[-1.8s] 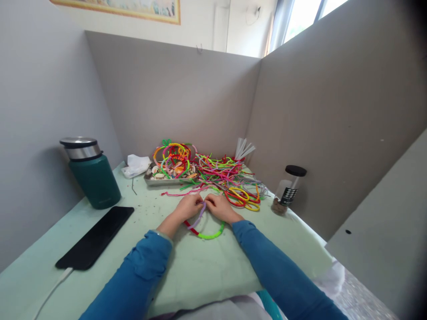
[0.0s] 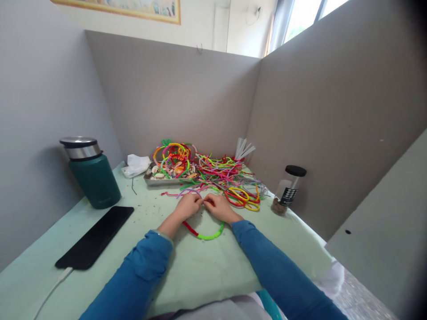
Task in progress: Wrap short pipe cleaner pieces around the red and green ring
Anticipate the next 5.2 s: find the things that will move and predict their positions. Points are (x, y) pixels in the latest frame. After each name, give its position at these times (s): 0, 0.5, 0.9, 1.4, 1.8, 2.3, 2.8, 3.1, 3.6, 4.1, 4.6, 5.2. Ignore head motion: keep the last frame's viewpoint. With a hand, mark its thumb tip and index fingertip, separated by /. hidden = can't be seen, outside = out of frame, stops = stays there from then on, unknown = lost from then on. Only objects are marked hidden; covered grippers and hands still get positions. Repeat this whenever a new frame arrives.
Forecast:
light purple pipe cleaner: (191, 191) (189, 190) (193, 189) (199, 194) (201, 196) (202, 197) (202, 201) (203, 203) (203, 203) (203, 204) (202, 206) (201, 208)
left hand: (202, 200)/(200, 206) (202, 199)/(200, 205) (203, 199)/(201, 202) (201, 200)/(204, 198) (201, 200)/(204, 199) (201, 200)/(203, 199) (201, 203)/(203, 201) (201, 202)/(203, 203) (201, 203)/(202, 205) (202, 203)/(200, 208) stops

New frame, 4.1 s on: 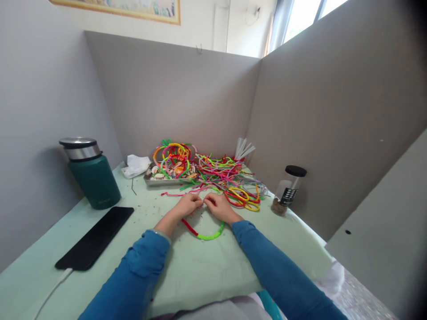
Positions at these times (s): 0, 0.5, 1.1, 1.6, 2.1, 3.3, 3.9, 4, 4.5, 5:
light purple pipe cleaner: (203, 204) (201, 206) (201, 208) (202, 208) (201, 207) (198, 210) (192, 207) (192, 205) (190, 198) (190, 197)

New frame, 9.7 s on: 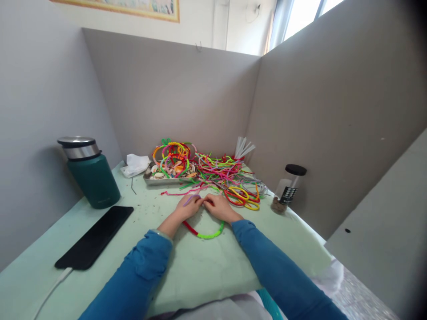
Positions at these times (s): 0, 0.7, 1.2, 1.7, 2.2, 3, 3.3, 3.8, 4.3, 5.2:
light purple pipe cleaner: (191, 197) (190, 192) (190, 195) (190, 198) (189, 200) (191, 193) (194, 189) (196, 192) (202, 199) (202, 200)

